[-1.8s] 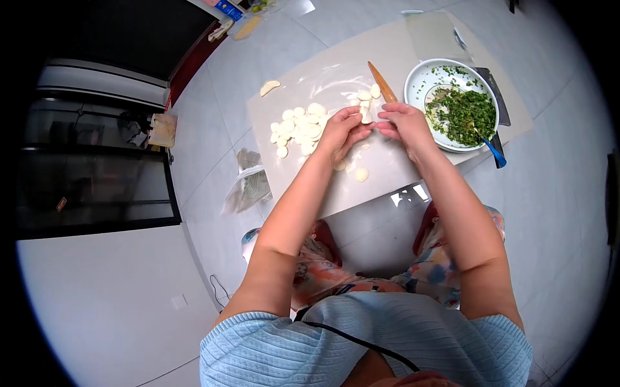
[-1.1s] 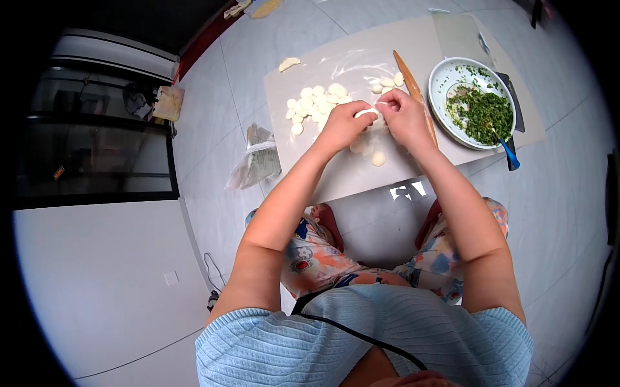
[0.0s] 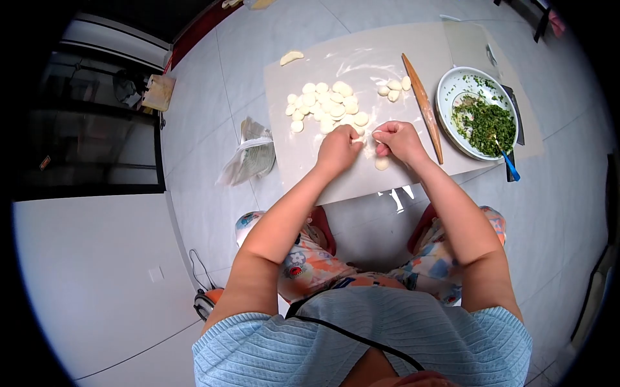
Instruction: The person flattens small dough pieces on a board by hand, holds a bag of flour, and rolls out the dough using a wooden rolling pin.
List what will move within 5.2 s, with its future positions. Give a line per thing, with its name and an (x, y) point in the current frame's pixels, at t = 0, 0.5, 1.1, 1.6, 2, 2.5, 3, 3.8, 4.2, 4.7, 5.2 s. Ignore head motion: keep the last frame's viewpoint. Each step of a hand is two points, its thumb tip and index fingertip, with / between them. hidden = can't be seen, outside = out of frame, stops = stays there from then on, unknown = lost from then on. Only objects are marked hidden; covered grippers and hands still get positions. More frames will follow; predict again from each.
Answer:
small dough piece: (367, 146) (369, 138) (378, 141) hidden hidden hidden (358, 150) (365, 152) (368, 154) (378, 139) (367, 149)
left hand: (358, 143)/(355, 138) (368, 140)/(370, 133) (379, 128)/(372, 108) (398, 134)/(386, 90) (396, 133)/(381, 89) (382, 116)/(365, 80) (354, 110)/(348, 86) (388, 161)/(374, 109) (361, 122)/(345, 84) (380, 140)/(379, 132) (364, 145)/(363, 144)
right hand: (374, 134)/(374, 134) (373, 143)/(377, 133) (376, 122)/(362, 119) (380, 109)/(354, 106) (392, 106)/(355, 102) (383, 106)/(351, 101) (370, 112)/(334, 117) (365, 121)/(333, 122) (375, 106)/(332, 115) (392, 98)/(374, 110) (420, 85)/(407, 84)

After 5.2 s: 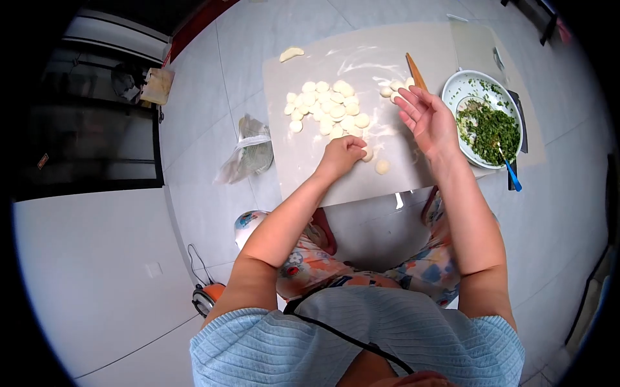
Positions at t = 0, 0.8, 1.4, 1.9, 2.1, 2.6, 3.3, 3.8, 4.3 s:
small dough piece: (367, 153) hidden hidden hidden hidden (380, 141) stops
small dough piece: hidden (418, 117) (411, 125) (405, 132) (404, 137) hidden hidden hidden hidden
small dough piece: hidden (393, 91) (393, 91) (393, 91) (393, 91) (389, 89) (404, 111) (417, 131) (389, 121)
left hand: (364, 149)/(363, 147) (416, 125)/(412, 113) (442, 125)/(437, 80) (402, 103)/(402, 93) (407, 141)/(404, 130) (388, 96)/(382, 88) (428, 116)/(435, 83) (418, 91)/(418, 71) (390, 121)/(385, 108)
right hand: (425, 90)/(411, 88) (434, 100)/(411, 100) (437, 96)/(406, 76) (430, 92)/(390, 93) (420, 98)/(398, 107) (413, 109)/(406, 110) (421, 93)/(391, 84) (440, 90)/(394, 85) (422, 104)/(410, 109)

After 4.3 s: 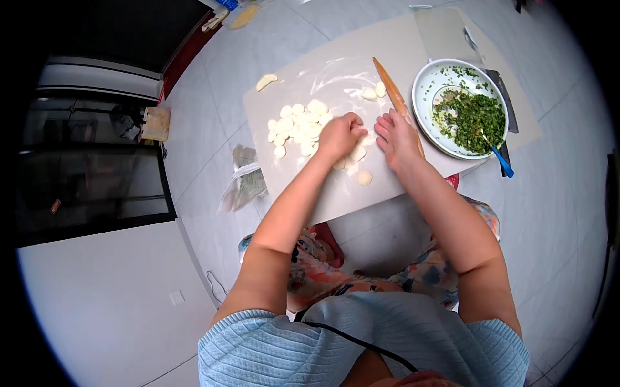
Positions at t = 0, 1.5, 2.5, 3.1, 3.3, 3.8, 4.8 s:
small dough piece: (369, 94) hidden hidden (350, 121) hidden hidden hidden
small dough piece: (380, 89) (380, 89) (380, 89) (380, 89) (380, 89) (393, 125) (383, 140)
left hand: (364, 131)/(358, 119) (400, 130)/(390, 86) (390, 111)/(376, 80) (352, 118)/(351, 111) (365, 97)/(365, 88) (388, 129)/(383, 122) (416, 137)/(391, 87)
right hand: (390, 109)/(384, 115) (389, 100)/(357, 97) (396, 99)/(365, 96) (393, 115)/(383, 121) (393, 112)/(384, 115) (400, 106)/(376, 106) (398, 101)/(363, 94)

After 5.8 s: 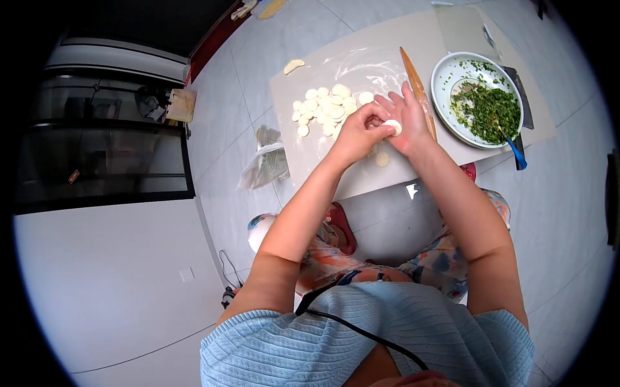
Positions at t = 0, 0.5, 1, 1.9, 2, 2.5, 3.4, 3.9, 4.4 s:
small dough piece: hidden hidden (360, 125) (376, 132) (378, 133) (390, 138) (364, 144) stops
small dough piece: hidden hidden hidden (324, 114) (324, 114) (324, 114) (329, 111) (383, 133) hidden
pile of flattened dough discs: (325, 108) (328, 109) (334, 92) stops
left hand: (389, 128)/(388, 121) (365, 143)/(340, 127) (364, 131)/(358, 117) (414, 124)/(404, 83) (419, 124)/(409, 82) (391, 105)/(376, 74) (328, 115)/(325, 109) (385, 132)/(382, 120) (414, 129)/(398, 85)
right hand: (406, 80)/(388, 94) (419, 88)/(408, 90) (432, 86)/(420, 85) (400, 93)/(373, 88) (401, 96)/(374, 89) (397, 90)/(364, 94) (394, 97)/(385, 103) (385, 103)/(367, 110) (396, 94)/(374, 83)

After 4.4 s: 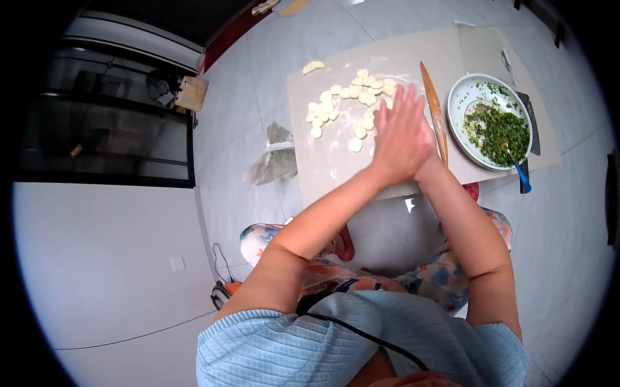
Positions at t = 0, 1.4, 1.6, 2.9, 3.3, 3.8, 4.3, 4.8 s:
flour bag: (272, 157) (272, 157) (272, 157) (276, 158) (269, 154) (204, 156) (343, 122) (402, 116)
pile of flattened dough discs: (350, 97) (355, 100) (363, 101) (358, 119) stops
left hand: (431, 143)/(421, 99) (320, 109)/(312, 104) (353, 112)/(344, 103) (256, 171)/(248, 171) (237, 151)/(237, 151) (145, 152)/(150, 139) (159, 48)/(174, 21) (259, 50)/(279, 40)
right hand: (416, 107)/(395, 94) (416, 112)/(405, 114) (421, 105)/(410, 107) (421, 110)/(413, 110) (399, 115)/(394, 114) (324, 207)/(322, 167) (382, 177)/(390, 152) (467, 180)/(476, 157)

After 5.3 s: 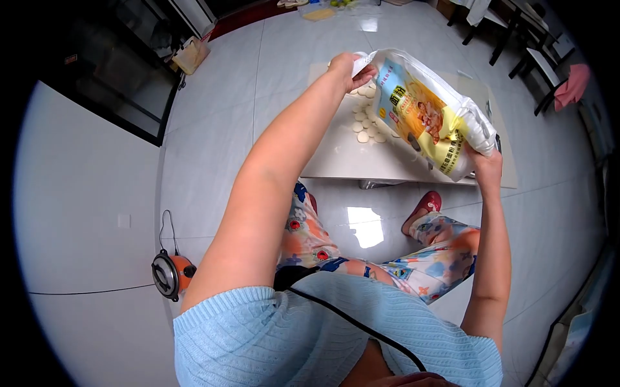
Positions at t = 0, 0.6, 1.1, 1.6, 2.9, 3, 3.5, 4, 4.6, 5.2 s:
flour bag: (429, 113) (434, 115) (440, 119) (445, 120) (352, 74) (326, 68) (275, 92) (293, 112) (312, 106) (312, 106)
wooden rolling pin: (433, 129) (433, 129) (433, 129) (433, 129) (433, 129) (433, 129) (435, 131) (435, 119) (419, 127) (414, 121)
left hand: (358, 57)/(369, 61) (363, 64)/(372, 67) (367, 63)/(375, 67) (373, 60)/(381, 63) outside outside (258, 59)/(250, 65) (279, 107)/(279, 103) (379, 131)/(380, 124) (388, 120)/(386, 114)
right hand: (468, 144)/(469, 136) (479, 144)/(480, 138) (486, 145)/(486, 141) (488, 151)/(489, 145) (373, 151)/(375, 138) (400, 145)/(404, 133) (431, 148)/(437, 140) (435, 127)/(436, 128) (429, 138)/(432, 136) (410, 123)/(413, 119)

